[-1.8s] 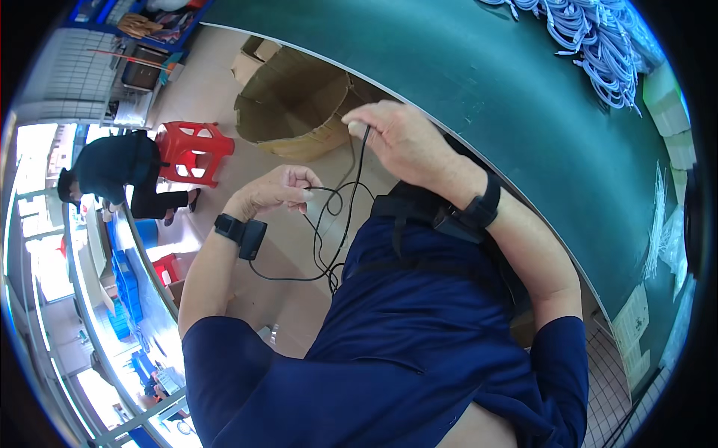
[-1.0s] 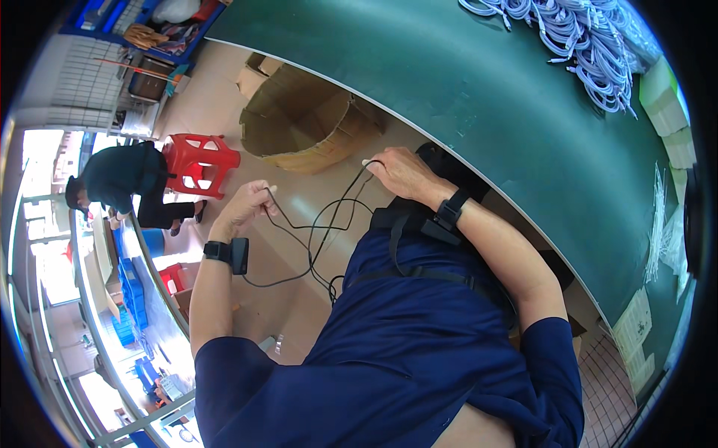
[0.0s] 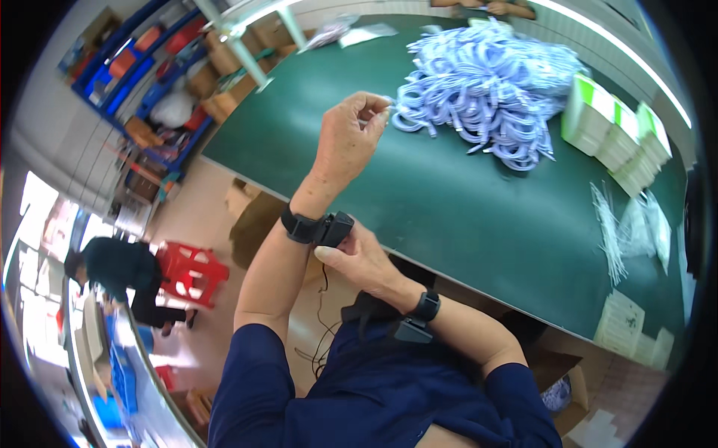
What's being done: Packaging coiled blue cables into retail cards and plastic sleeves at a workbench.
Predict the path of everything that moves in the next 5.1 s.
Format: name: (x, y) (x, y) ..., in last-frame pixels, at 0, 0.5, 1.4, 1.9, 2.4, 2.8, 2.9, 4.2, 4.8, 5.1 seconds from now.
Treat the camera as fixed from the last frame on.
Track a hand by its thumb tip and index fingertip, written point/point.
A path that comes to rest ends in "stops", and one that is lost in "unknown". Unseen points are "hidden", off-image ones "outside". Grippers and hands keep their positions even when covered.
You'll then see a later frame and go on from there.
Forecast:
black wrist camera with strap and cord: (331, 230) (387, 193) (422, 175) (418, 168) (339, 170) (330, 189) (354, 152) hidden (552, 139) (405, 220)
left hand: (387, 117)/(388, 110) (422, 124)/(426, 118) (425, 144)/(429, 143) (387, 206)/(396, 186) (310, 221)/(304, 207) (324, 326)/(314, 324) (337, 338)/(327, 343) (369, 330)/(369, 328) (322, 299)/(323, 304) (313, 291)/(316, 297)
right hand: (318, 247)/(316, 229) (392, 182)/(378, 198) (422, 169)/(412, 179) (425, 164)/(406, 175) (331, 188)/(341, 177) (326, 202)/(327, 180) (355, 166)/(352, 141) unknown

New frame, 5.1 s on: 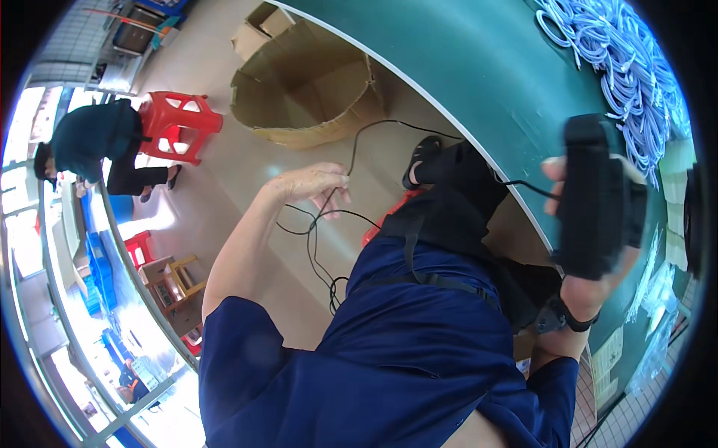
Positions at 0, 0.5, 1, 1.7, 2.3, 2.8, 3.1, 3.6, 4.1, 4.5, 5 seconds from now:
black wrist camera with strap and cord: (600, 202) (515, 187) (533, 192) (380, 189) (375, 95) (371, 119) (374, 130) (358, 175) (382, 189) (383, 140) (368, 109)
left hand: (347, 180)/(347, 187) (360, 181)/(358, 188) (360, 194)/(361, 188) (341, 216)/(337, 216) (343, 225)/(340, 230) (342, 225)/(349, 207) (339, 209)/(345, 199) (342, 196)/(345, 199) (352, 210)/(355, 199) (335, 197)/(346, 184) (342, 200)/(343, 203)
right hand: (618, 219)/(609, 157) (496, 224)/(512, 151) (515, 222)/(526, 163) (391, 200)/(395, 176) (380, 97)/(392, 61) (388, 134)/(383, 102) (389, 142)/(388, 114) (374, 180)/(369, 157) (391, 191)/(390, 177) (395, 156)/(396, 135) (374, 115)/(381, 83)

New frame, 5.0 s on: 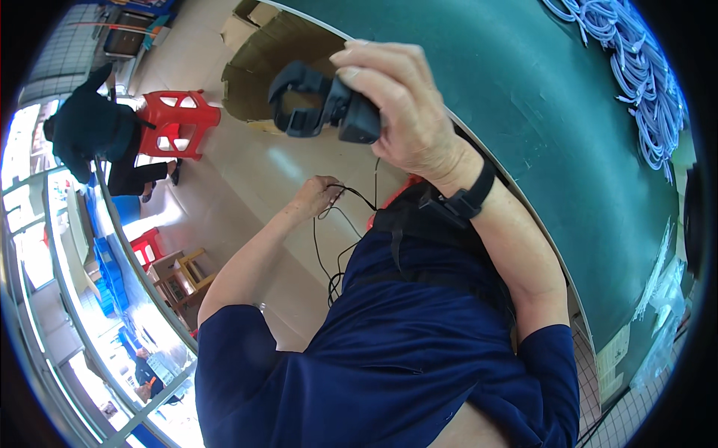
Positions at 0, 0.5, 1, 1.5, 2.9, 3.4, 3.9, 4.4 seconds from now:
black wrist camera with strap and cord: (334, 106) (358, 127) (435, 50) (487, 10) (367, 216) (371, 210) stops
left hand: (336, 191)/(338, 193) (340, 184)/(350, 184) (343, 189)/(352, 179) (370, 200)/(379, 191) (358, 203)/(351, 200) (367, 215)/(357, 194) (366, 218)/(360, 203) (352, 221)/(354, 214)
right hand: (346, 110)/(341, 78) (366, 127)/(366, 97) (411, 65)/(449, 11) (481, 34)/outside (378, 219)/(379, 209) (376, 212)/(383, 204) stops

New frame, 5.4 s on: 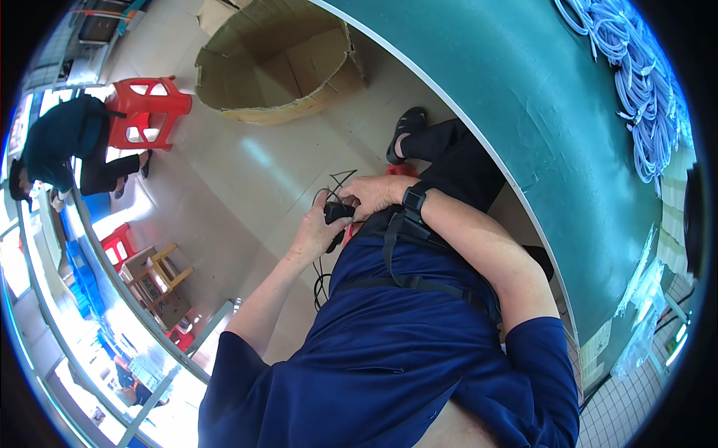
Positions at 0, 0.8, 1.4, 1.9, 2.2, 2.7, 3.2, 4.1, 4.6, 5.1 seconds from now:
black wrist camera with strap and cord: (338, 214) (153, 48) (182, 73) (336, 90) (305, 137) (304, 190) hidden hidden (305, 150) (302, 162)
left hand: (348, 221)/(323, 191) outside outside (353, 104)/(353, 84) (302, 149)/(303, 134) (320, 181)/(320, 184) (397, 186)/(394, 187) (378, 205)/(379, 210) (317, 156)/(313, 149) (318, 161)/(314, 156)
right hand: (356, 221)/(343, 212) (348, 152)/(343, 144) (376, 170)/(368, 164) (426, 174)/(417, 168) (469, 218)/(461, 213) (484, 321)/(474, 326) (407, 304)/(407, 301) (414, 296)/(419, 284) (410, 292)/(403, 289) (468, 360)/(463, 365)

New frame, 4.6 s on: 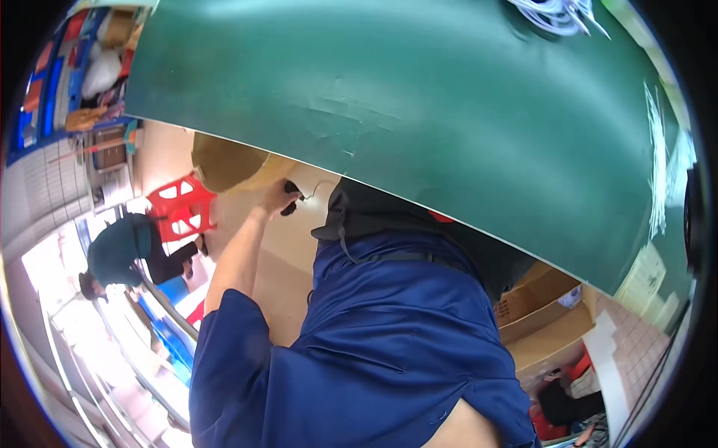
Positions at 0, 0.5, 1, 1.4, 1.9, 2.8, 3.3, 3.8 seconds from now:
black wrist camera with strap and cord: (291, 197) (292, 207) (295, 181) (272, 201) (305, 253) (363, 139) (378, 137) (360, 97)
left hand: (301, 198)/(298, 193) (304, 202)/(301, 198) (304, 182)/(302, 177) (276, 212)/(269, 194) (290, 262)/(302, 241) (340, 150)/(347, 114) (355, 116)/(348, 70) (362, 114)/(375, 40)
right hand: (436, 280)/(432, 279) (513, 334)/(512, 340) (512, 280)/(510, 280) (527, 278)/(531, 275) (301, 276)/(290, 187) (380, 139)/(375, 129) (381, 155)/(386, 119) (376, 136)/(362, 81)

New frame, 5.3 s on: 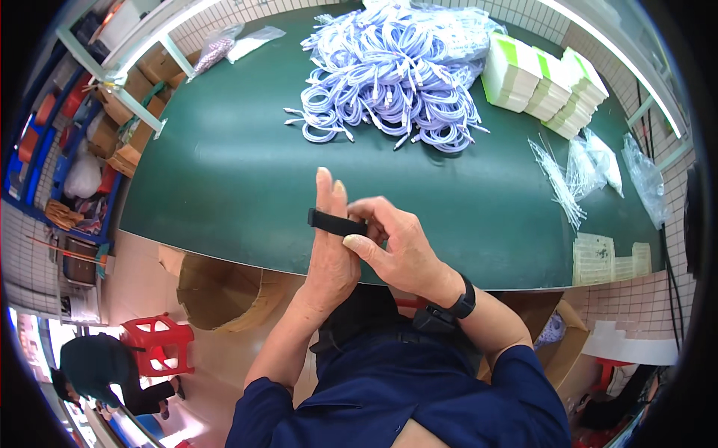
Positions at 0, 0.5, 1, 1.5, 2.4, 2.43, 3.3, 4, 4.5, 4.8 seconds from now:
black wrist camera with strap and cord: (350, 226) (346, 228) (353, 234) (331, 260) (331, 271) (336, 268) (361, 228) (360, 221) (351, 223) (349, 230)
left hand: (357, 223)/(342, 183) (329, 223)/(322, 171) (362, 218)/(325, 164) (377, 169)/(373, 155) (423, 191)/(423, 188) (425, 183)/(425, 181) (436, 169)/(439, 163) (389, 85)/(397, 82) (397, 113)/(401, 110) (394, 109)/(397, 104)
right hand: (351, 237)/(352, 223) (346, 234)/(350, 232) (355, 249)/(359, 249) (332, 282)/(341, 277) (327, 291)/(325, 288) (335, 285)/(326, 280) (374, 223)/(373, 222) (354, 234)/(350, 220) (346, 236)/(351, 230) (342, 240)/(345, 234)

